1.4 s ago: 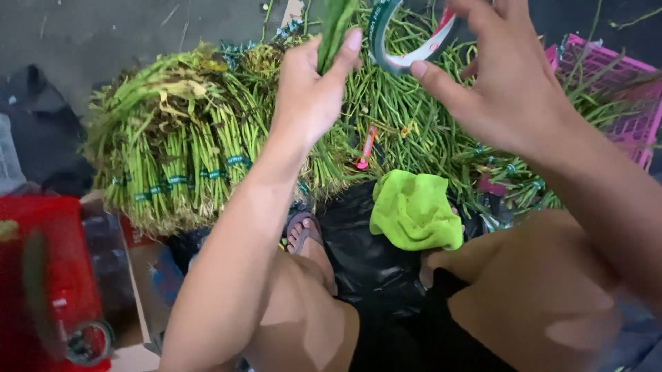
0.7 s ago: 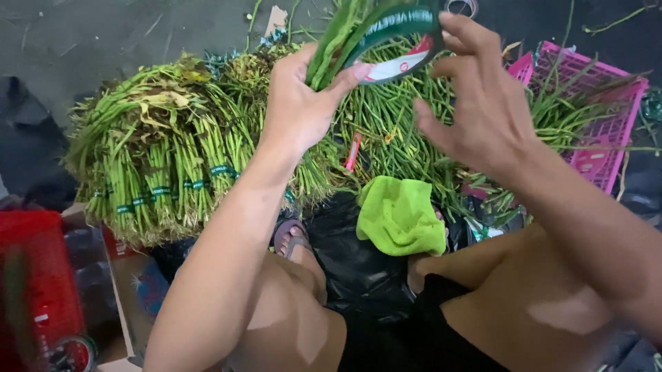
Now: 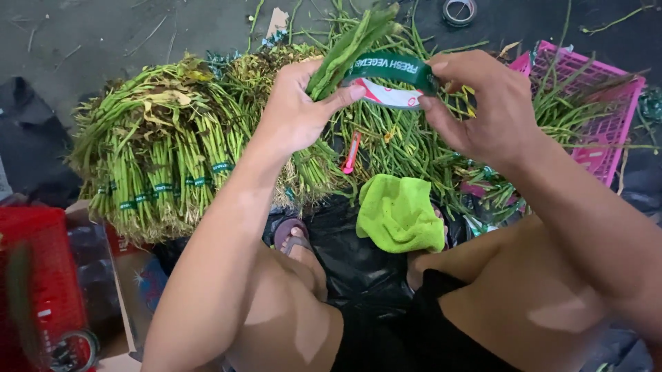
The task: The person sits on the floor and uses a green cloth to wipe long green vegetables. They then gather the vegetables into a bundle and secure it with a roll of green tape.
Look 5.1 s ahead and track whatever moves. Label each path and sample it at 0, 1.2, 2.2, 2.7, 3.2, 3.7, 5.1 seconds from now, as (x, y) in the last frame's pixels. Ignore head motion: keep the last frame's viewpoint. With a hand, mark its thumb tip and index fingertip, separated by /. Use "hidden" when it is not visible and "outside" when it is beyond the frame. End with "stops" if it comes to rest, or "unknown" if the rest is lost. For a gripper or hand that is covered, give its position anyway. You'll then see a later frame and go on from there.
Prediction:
bunch of long green beans: (329, 74) (294, 68) (305, 64) (320, 70) (322, 73) (315, 64) (320, 53)
roll of green printed tape: (388, 80) (363, 83) (371, 83) (374, 90) (372, 94) (362, 89) (363, 76)
left hand: (362, 96)/(361, 77) (337, 83)/(327, 51) (347, 82)/(335, 42) (351, 87)/(345, 64) (351, 91)/(347, 62) (339, 76)/(335, 60) (337, 59)/(340, 57)
right hand: (427, 94)/(446, 66) (404, 100)/(412, 71) (399, 105)/(394, 67) (394, 105)/(397, 87) (391, 109)/(392, 88) (392, 113)/(396, 78) (388, 113)/(389, 80)

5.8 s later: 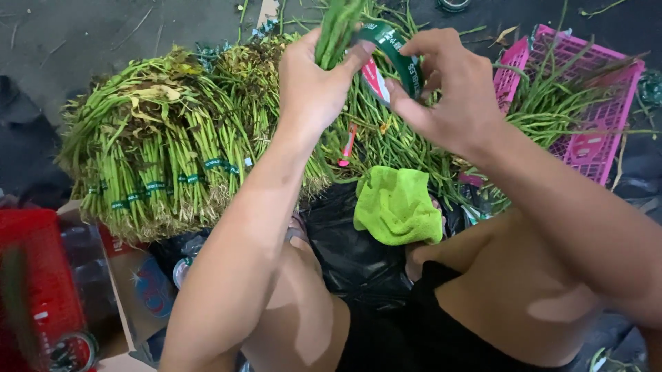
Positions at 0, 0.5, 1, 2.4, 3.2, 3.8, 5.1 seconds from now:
bunch of long green beans: (331, 44) (317, 44) (312, 38) (341, 57) (333, 54) (341, 59) (331, 53)
roll of green printed tape: (388, 62) (372, 58) (369, 49) (390, 89) (381, 83) (390, 90) (381, 81)
left hand: (369, 50)/(358, 28) (351, 34)/(339, 25) (345, 26)/(349, 37) (369, 73)/(363, 54) (369, 70)/(356, 49) (367, 80)/(363, 59) (370, 70)/(348, 51)
right hand: (396, 85)/(410, 47) (393, 91)/(406, 49) (390, 92)/(402, 44) (403, 88)/(412, 66) (399, 79)/(407, 55) (395, 87)/(409, 67) (395, 71)/(404, 56)

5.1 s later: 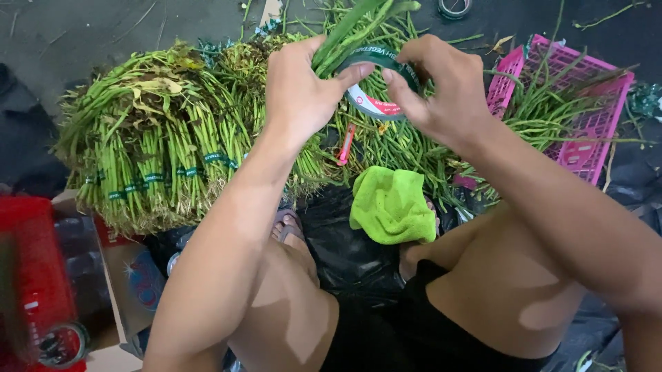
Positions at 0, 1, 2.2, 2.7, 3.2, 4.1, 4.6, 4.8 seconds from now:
bunch of long green beans: (331, 55) (325, 56) (326, 56) (325, 56) (322, 57) (314, 51) stops
roll of green printed tape: (380, 83) (372, 83) (371, 87) (370, 83) (367, 87) (350, 89) (354, 93) (355, 92)
left hand: (369, 72)/(348, 53) (359, 77)/(340, 53) (356, 79)/(339, 62) (353, 81)/(341, 60) (353, 78)/(338, 58) (342, 65)/(330, 56) (349, 66)/(334, 54) (348, 66)/(329, 51)
right hand: (393, 74)/(402, 60) (389, 74)/(395, 57) (386, 78)/(394, 61) (385, 76)/(390, 59) (380, 83)/(392, 54) (388, 81)/(382, 70) (390, 75)/(389, 68) (395, 75)/(392, 67)

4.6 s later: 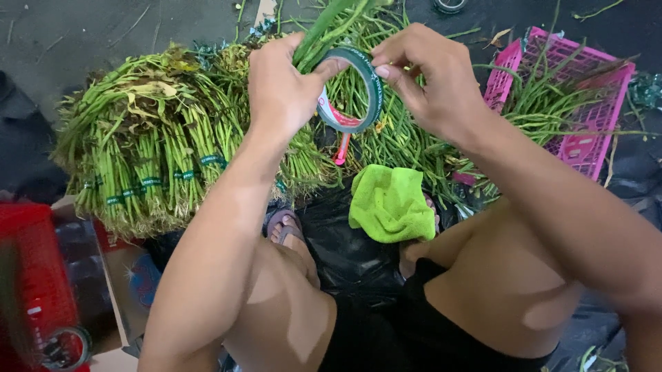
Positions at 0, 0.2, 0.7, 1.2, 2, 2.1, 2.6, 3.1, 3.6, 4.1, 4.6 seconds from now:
left hand: (342, 63)/(327, 52) (340, 63)/(322, 48) (337, 64)/(334, 53) (344, 63)/(337, 54) (336, 60)/(327, 53) (339, 61)/(332, 57) (339, 67)/(331, 54) (342, 70)/(334, 62) (343, 72)/(332, 61) (343, 74)/(332, 63) (346, 71)/(337, 67)
right hand: (384, 71)/(382, 64) (388, 71)/(384, 63) (382, 73)/(383, 66) (386, 68)/(390, 66) (371, 94)/(374, 63) (374, 95)/(379, 66) (375, 90)/(376, 70) (376, 93)/(373, 76) (377, 92)/(373, 73) (377, 92)/(376, 77) (377, 92)/(393, 93)

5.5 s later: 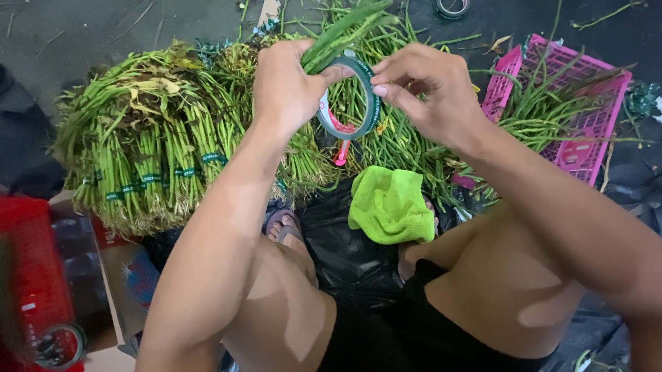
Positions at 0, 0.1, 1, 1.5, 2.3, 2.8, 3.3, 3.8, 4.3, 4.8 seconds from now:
bunch of long green beans: (320, 54) (320, 55) (324, 55) (321, 53) (327, 57) (325, 57) (323, 56) (326, 56) (339, 50) (332, 47)
roll of green printed tape: (346, 97) (349, 98) (357, 94) (357, 88) (361, 93) (356, 91) (353, 92) (352, 97) (353, 90) (354, 85)
left hand: (344, 72)/(336, 63) (347, 75)/(337, 60) (351, 69)/(342, 64) (348, 67)/(337, 55) (352, 70)/(340, 69) (351, 69)/(340, 64) (346, 69)/(337, 66) (350, 71)/(338, 63) (342, 61)/(343, 54) (345, 51)/(341, 49)
right hand: (381, 90)/(378, 83) (384, 87)/(380, 81) (392, 65)/(392, 59) (396, 67)/(386, 35) (396, 65)/(397, 62) (393, 63)/(393, 58) (389, 74)/(382, 54) (386, 78)/(378, 65) (393, 71)/(393, 64) (423, 52)/(418, 23)

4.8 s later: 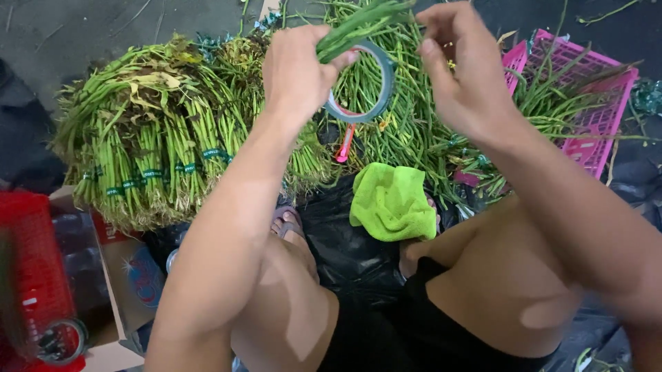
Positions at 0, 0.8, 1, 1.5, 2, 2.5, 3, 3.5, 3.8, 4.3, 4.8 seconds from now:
bunch of long green beans: (335, 43) (339, 56) (338, 48) (326, 31) (329, 48) (329, 45) (345, 56) (356, 61) (360, 67) (354, 69) (348, 65)
roll of green printed tape: (357, 82) (370, 86) (373, 78) (360, 65) (356, 78) (378, 71) (400, 61) (402, 63) (397, 71) (383, 82) (378, 83)
left hand: (348, 47)/(344, 45) (374, 70)/(358, 59) (374, 58)/(362, 56) (365, 38)/(350, 20) (357, 44)/(366, 55) (358, 44)/(361, 65) (375, 79)/(371, 75) (385, 80)/(377, 79) (385, 92)/(381, 81) (375, 90)/(373, 95) (370, 87)/(367, 78)
right hand: (427, 49)/(423, 18) (409, 61)/(409, 60) (411, 56)/(408, 51) (413, 58)/(410, 58) (426, 48)/(427, 41) (470, 12)/(465, 11) (453, 33)/(465, 16) (456, 23)/(467, 14) (462, 21)/(471, 14) (466, 19)/(470, 10) (469, 9)/(467, 1)

